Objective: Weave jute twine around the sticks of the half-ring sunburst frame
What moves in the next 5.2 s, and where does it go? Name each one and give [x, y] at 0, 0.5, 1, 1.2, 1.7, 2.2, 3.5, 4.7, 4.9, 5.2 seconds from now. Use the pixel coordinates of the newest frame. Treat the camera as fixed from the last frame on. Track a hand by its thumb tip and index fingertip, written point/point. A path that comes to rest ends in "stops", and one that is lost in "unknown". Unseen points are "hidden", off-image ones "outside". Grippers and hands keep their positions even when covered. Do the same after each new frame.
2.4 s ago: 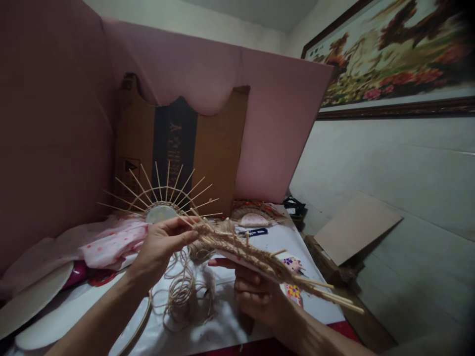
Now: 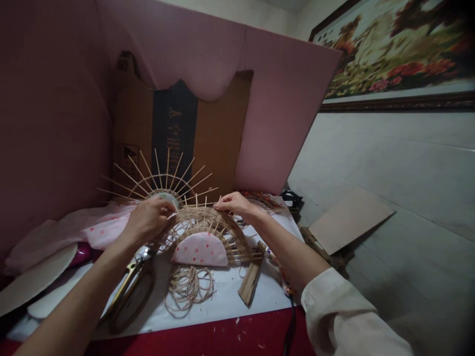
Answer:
woven half-ring sunburst frame with pink dotted center: [203, 235] [203, 235] [204, 234] [204, 234] [203, 234] [203, 234] [213, 200] [263, 204] [265, 203] [266, 201]
loose jute twine: [190, 288] [190, 288] [190, 288] [190, 288] [190, 288] [190, 288] [190, 288] [185, 283] [185, 282] [184, 278]
left hand: [167, 214]/[175, 213] [165, 213]/[173, 212] [173, 212]/[177, 213] [173, 211]/[177, 211] [173, 212]/[177, 211] [173, 212]/[176, 211] [167, 193]/[167, 197] [215, 207]/[219, 206] [216, 209]/[219, 208] [219, 210]/[223, 215]
right hand: [213, 207]/[220, 211] [213, 206]/[220, 211] [212, 205]/[219, 209] [214, 201]/[218, 208] [226, 193]/[225, 197] [241, 191]/[242, 195] [232, 212]/[241, 201] [277, 211]/[279, 208] [279, 210]/[279, 208] [281, 209]/[280, 207]

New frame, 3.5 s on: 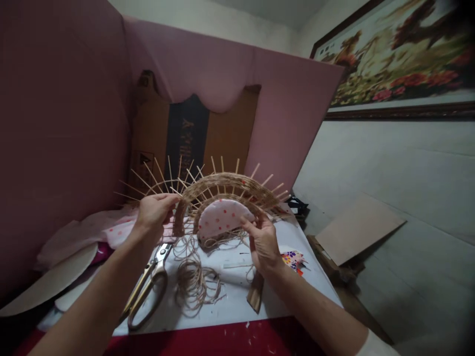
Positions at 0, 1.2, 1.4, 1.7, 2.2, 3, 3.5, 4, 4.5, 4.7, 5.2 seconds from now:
woven half-ring sunburst frame with pink dotted center: [225, 205] [272, 210] [273, 209] [275, 207] [273, 208] [280, 207] stops
loose jute twine: [196, 282] [200, 282] [200, 281] [199, 277] [201, 276] [202, 284] [206, 288] [204, 278] [207, 285] [208, 286] [205, 290]
left hand: [182, 197]/[182, 201] [227, 211]/[230, 211] [228, 213]/[230, 213] [231, 214]/[234, 219] [237, 220]/[236, 229] [234, 222]/[236, 223] [239, 229]/[241, 226] [242, 229]/[243, 227] [249, 234]/[251, 232] [247, 229]/[246, 227] [236, 231]/[239, 230]
right hand: [243, 216]/[251, 206] [285, 216]/[287, 214] [287, 215]/[287, 214] [290, 215]/[288, 213] [292, 216]/[286, 213] [295, 211]/[293, 211] stops

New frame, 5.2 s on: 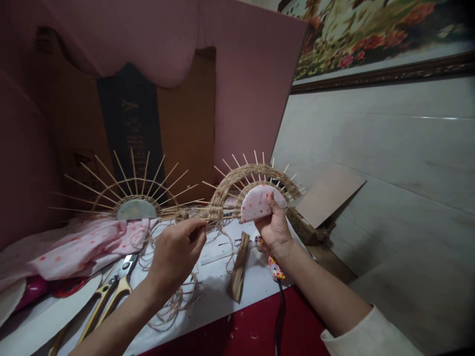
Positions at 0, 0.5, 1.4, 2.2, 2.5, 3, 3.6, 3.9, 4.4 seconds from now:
woven half-ring sunburst frame with pink dotted center: [254, 191] [251, 193] [247, 198] [249, 196] [252, 196] [252, 195] [246, 203] [246, 203] [241, 211]
loose jute twine: [177, 302] [172, 298] [173, 293] [173, 293] [173, 292] [175, 295] [172, 292] stops
left hand: [204, 229]/[208, 227] [202, 227]/[198, 233] [198, 225]/[200, 226] [199, 222]/[189, 229] [202, 223]/[199, 221] [202, 226]/[205, 225] [203, 227]/[203, 226] [211, 232]/[207, 236] [203, 226]/[190, 235]
right hand: [269, 193]/[268, 192] [263, 197]/[264, 195] [260, 198]/[257, 196] [261, 197]/[259, 197] [263, 196]/[263, 195] [264, 196]/[266, 194] [258, 199]/[258, 197] [258, 199]/[256, 198] [252, 203]/[253, 202]

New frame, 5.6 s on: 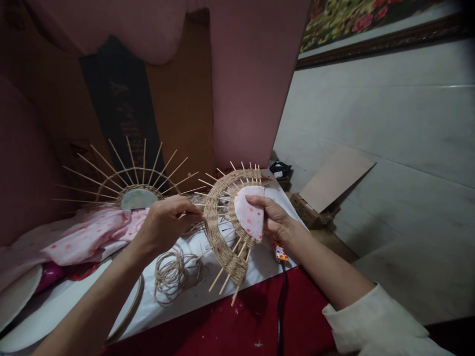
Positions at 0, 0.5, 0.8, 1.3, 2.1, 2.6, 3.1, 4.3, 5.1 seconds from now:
woven half-ring sunburst frame with pink dotted center: [237, 211] [243, 205] [242, 208] [238, 211] [241, 212] [237, 213] [246, 227] [240, 235] [247, 240]
left hand: [201, 214]/[201, 218] [197, 209]/[203, 209] [209, 217]/[209, 216] [197, 213]/[191, 219] [202, 210]/[192, 223] [207, 217]/[206, 224] [199, 219]/[198, 219] [205, 222]/[204, 227] [193, 214]/[195, 212]
right hand: [246, 200]/[243, 197] [254, 191]/[250, 190] [254, 192]/[251, 190] [252, 196]/[249, 196] [252, 198]/[250, 197] [249, 202]/[246, 201] [253, 206]/[247, 208] [247, 221]/[241, 218] [253, 219]/[247, 222]

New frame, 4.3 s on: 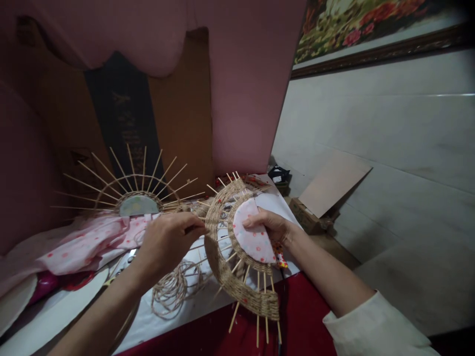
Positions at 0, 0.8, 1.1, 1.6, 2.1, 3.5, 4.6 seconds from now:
woven half-ring sunburst frame with pink dotted center: [239, 241] [247, 247] [247, 247] [238, 243] [238, 236] [241, 249] [240, 254]
left hand: [204, 229]/[203, 234] [192, 221]/[194, 218] [199, 221]/[197, 224] [211, 223]/[210, 219] [200, 213]/[204, 220] [198, 217]/[188, 230] [196, 220]/[195, 221]
right hand: [246, 227]/[240, 224] [252, 226]/[246, 228] [253, 228]/[246, 231] [249, 222]/[241, 223] [250, 219]/[242, 219] [250, 234]/[242, 232] [247, 238]/[240, 233]

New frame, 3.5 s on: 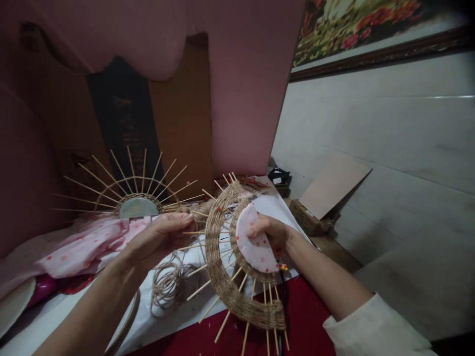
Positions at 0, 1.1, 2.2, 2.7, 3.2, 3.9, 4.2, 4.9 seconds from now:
woven half-ring sunburst frame with pink dotted center: [240, 251] [239, 256] [243, 267] [239, 272] [236, 266] [240, 286] [240, 284] [240, 291]
left hand: [197, 219]/[188, 232] [196, 222]/[195, 223] [195, 218]/[193, 229] [195, 215]/[192, 221] [196, 227]/[191, 232] [192, 220]/[187, 224] [201, 224]/[197, 229] [195, 218]/[186, 227]
right hand: [250, 236]/[242, 234] [246, 240]/[240, 235] [252, 254]/[242, 249] [248, 259]/[242, 254] [243, 251]/[241, 245] [253, 277]/[247, 267] [253, 276]/[246, 267] [252, 283]/[244, 272]

